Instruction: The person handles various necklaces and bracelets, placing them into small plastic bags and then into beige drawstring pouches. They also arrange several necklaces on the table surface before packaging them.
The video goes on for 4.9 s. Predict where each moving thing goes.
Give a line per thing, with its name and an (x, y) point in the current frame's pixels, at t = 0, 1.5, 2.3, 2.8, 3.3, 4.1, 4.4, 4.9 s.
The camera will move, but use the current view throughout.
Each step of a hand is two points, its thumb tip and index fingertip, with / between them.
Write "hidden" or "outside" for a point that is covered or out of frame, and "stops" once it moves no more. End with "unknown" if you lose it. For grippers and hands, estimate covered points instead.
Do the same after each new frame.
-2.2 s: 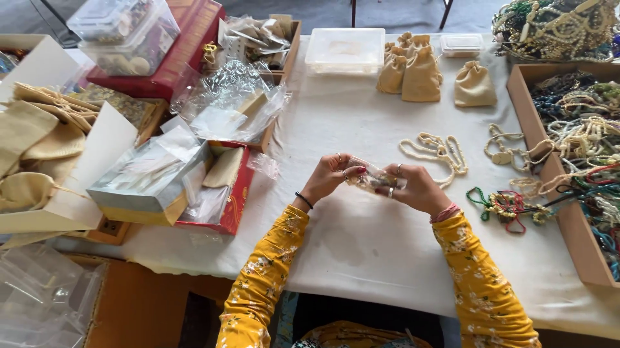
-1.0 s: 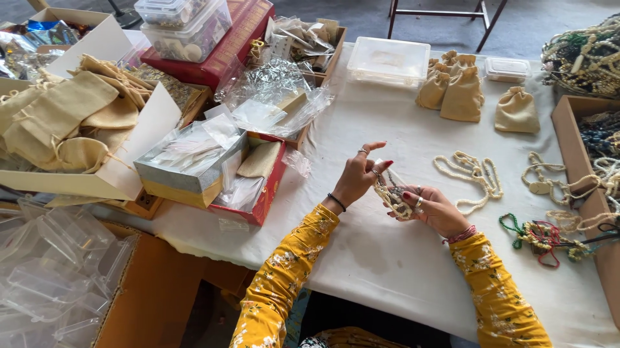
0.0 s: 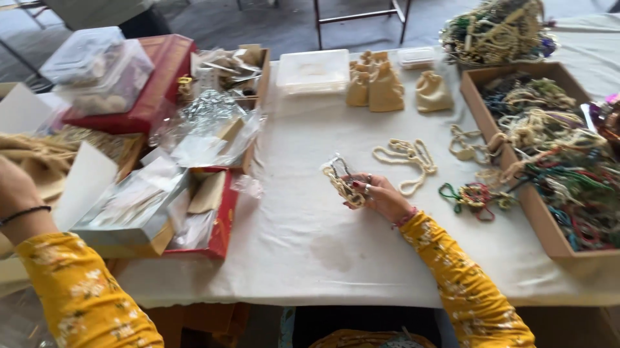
small plastic packet of dark and cream beads: (343, 181) (380, 156) (367, 180) (363, 199) (370, 194) (369, 176) (362, 175) (361, 179)
beige drawstring pouch: hidden (321, 158) (319, 157) (331, 158) (331, 158) (338, 154) (333, 158) (328, 156)
left hand: (78, 157)/(64, 156) (351, 169)/(341, 164) (336, 169)/(332, 170) (343, 166)/(341, 167) (352, 172)/(354, 168) (350, 171)/(349, 165) (346, 165)/(343, 150) (347, 166)/(352, 151)
right hand: (357, 183)/(343, 177) (390, 156)/(379, 150) (368, 177)/(369, 157) (359, 187)/(353, 179) (365, 179)/(356, 173) (374, 174)/(366, 160) (367, 178)/(356, 159) (365, 178)/(356, 162)

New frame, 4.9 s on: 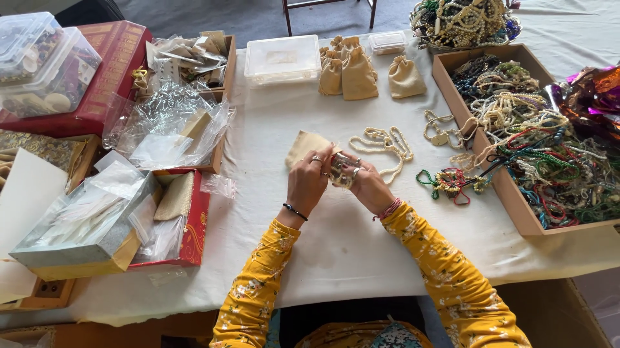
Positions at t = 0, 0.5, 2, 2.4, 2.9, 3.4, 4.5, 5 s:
beige drawstring pouch: (308, 148) (313, 138) (323, 143) (319, 139) (321, 148) (325, 182) (326, 157) (329, 174)
left hand: (328, 158)/(333, 143) (333, 164)/(340, 143) (342, 159)/(346, 158) (332, 157)/(336, 155) (334, 155)/(352, 153) (326, 174)/(335, 168) (266, 134)/(287, 137) (266, 137)/(274, 152)
right hand: (347, 169)/(336, 153) (349, 168)/(339, 157) (348, 168)/(343, 159) (350, 169)/(346, 153) (350, 168)/(342, 153) (351, 170)/(348, 161) (380, 148)/(375, 143) (386, 140)/(384, 136)

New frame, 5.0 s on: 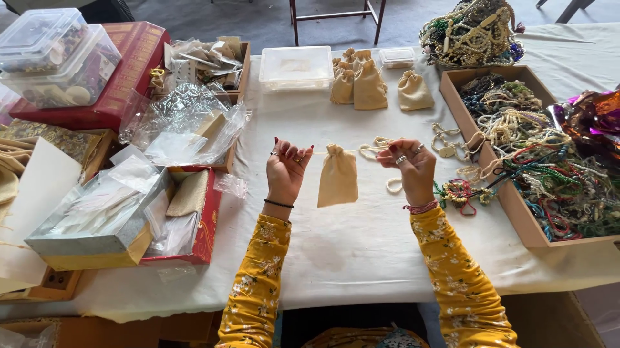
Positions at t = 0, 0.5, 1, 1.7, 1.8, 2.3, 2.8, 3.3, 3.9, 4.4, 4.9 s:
beige drawstring pouch: (338, 177) (331, 184) (385, 85) (375, 85) (376, 82) (369, 79) stops
clear plastic bag: hidden hidden hidden hidden hidden hidden hidden hidden hidden (219, 124) (298, 125)
cream necklace with mixed-size beads: (379, 146) (379, 146) (379, 146) (379, 146) (379, 146) (379, 146) (379, 146) (379, 146) (348, 162) stops
cream pearl strand: (393, 181) (393, 181) (393, 181) (393, 181) (393, 181) (393, 181) (393, 181) (393, 181) (360, 166) (358, 168) (370, 164)
left hand: (277, 139)/(284, 154) (289, 140)/(294, 154) (306, 147)/(309, 146) (312, 148)/(317, 149) (313, 146)/(317, 146) (305, 146)/(310, 143) (308, 144)/(311, 146) (309, 152)/(315, 146) (236, 133)/(226, 127) (232, 134)/(230, 133) (286, 132)/(279, 131)
right hand: (395, 147)/(392, 143) (339, 197)/(336, 171) (400, 96)/(397, 82) (381, 93)/(390, 86) (382, 93)/(394, 85) (374, 140)/(379, 130) (489, 118)/(493, 107) (387, 150)/(391, 149) (354, 176)/(355, 173) (352, 178)/(353, 173) (344, 176)/(353, 147)

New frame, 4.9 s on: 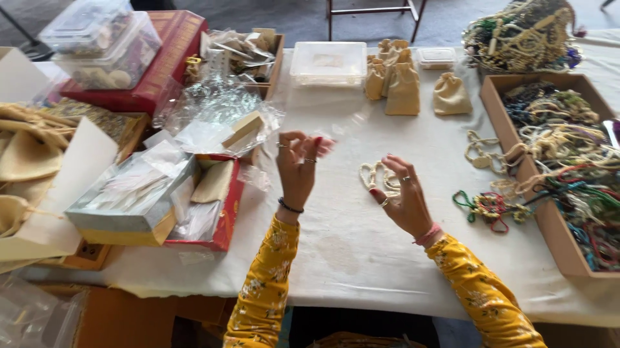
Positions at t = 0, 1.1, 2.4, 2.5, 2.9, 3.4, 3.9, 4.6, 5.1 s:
clear plastic bag: (329, 135) (351, 177) (365, 191) (355, 184) (330, 178) (343, 182) (333, 174) (365, 187) (351, 173)
cream necklace with mixed-size beads: (378, 177) (378, 177) (384, 175) (391, 177) (383, 175) (387, 181) (391, 185) stops
cream pearl strand: (389, 186) (389, 186) (406, 184) (413, 186) (400, 185) (414, 196) stops
left hand: (316, 141)/(309, 139) (329, 146)/(336, 153) (366, 176)/(359, 179) (360, 171)/(353, 175) (362, 182)/(351, 176) (367, 182)/(363, 184) (360, 169)/(356, 177) (371, 169)/(362, 178) (386, 231)/(395, 160)
right hand: (371, 190)/(384, 162) (383, 189)/(374, 184) (397, 176)/(393, 172) (406, 171)/(401, 170) (387, 187)/(393, 165) (396, 166)/(397, 161) (407, 164)/(397, 157) (373, 183)/(372, 174) (372, 210)/(380, 182)

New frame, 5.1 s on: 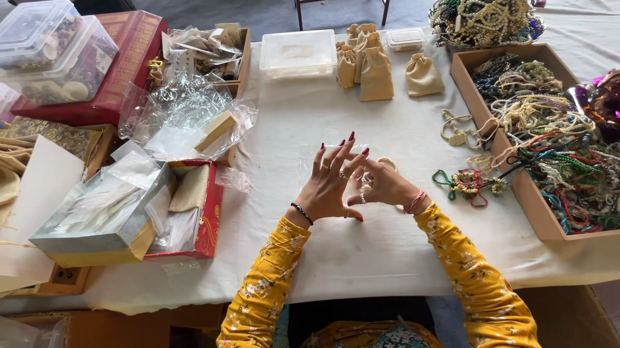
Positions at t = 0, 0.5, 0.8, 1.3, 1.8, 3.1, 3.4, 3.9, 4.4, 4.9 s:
clear plastic bag: (325, 169) (321, 175) (321, 176) (327, 175) (330, 176) (331, 181) (334, 177) (335, 175) (333, 182) (331, 182)
cream necklace with mixed-size beads: (371, 176) (378, 175) (373, 142) (355, 107) (341, 162) (337, 181) (332, 185) (337, 188) (334, 194) (331, 197)
cream pearl strand: (387, 166) (387, 166) (387, 166) (387, 166) (387, 166) (393, 196) (381, 182) (384, 143) (334, 138) (326, 186)
left hand: (364, 222)/(365, 151) (356, 187)/(323, 135) (355, 187)/(322, 134) (357, 183)/(316, 132) (351, 181)/(315, 132) (352, 180)/(347, 156) (336, 157)/(333, 156) (308, 144)/(316, 143) (323, 149)/(326, 155) (318, 146)/(322, 154)
right hand: (350, 203)/(355, 175) (370, 152)/(363, 140) (384, 118)/(373, 104) (362, 48)/(350, 29) (352, 136)/(338, 123) (373, 184)/(375, 181) (380, 176)/(378, 170) (406, 136)/(403, 130) (375, 117)/(371, 104) (349, 158)/(348, 129)

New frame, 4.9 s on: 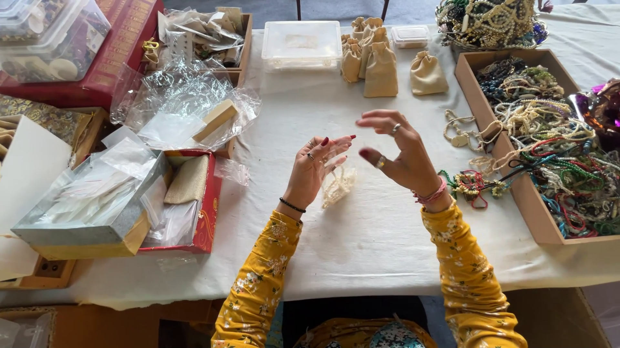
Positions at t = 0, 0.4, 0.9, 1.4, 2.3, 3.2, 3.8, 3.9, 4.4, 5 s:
clear plastic bag: (336, 177) (345, 179) (348, 153) (352, 148) (333, 142) (348, 150) (347, 152) stops
cream necklace with mixed-size beads: (334, 192) (340, 195) (344, 166) (345, 167) (330, 166) (342, 168) (341, 168) (342, 167) (343, 167) (339, 165)
cream pearl strand: (340, 181) (348, 188) (353, 164) (354, 166) (340, 164) (351, 167) (351, 166) (351, 164) (353, 165) (347, 164)
left hand: (325, 140)/(328, 148) (305, 133)/(335, 132) (334, 149)/(343, 139) (334, 156)/(335, 143) (307, 139)/(317, 142) (328, 146)/(323, 137) (335, 157)/(332, 131) (330, 151)/(331, 133) (326, 145)/(318, 133) (328, 151)/(329, 145)
right hand: (359, 153)/(359, 123) (356, 172)/(347, 158) (373, 153)/(363, 150) (366, 152)/(356, 149) (357, 174)/(353, 157) (379, 145)/(388, 130) (369, 156)/(370, 135) (369, 153)/(371, 137) (375, 150)/(377, 131) (368, 157)/(365, 144)

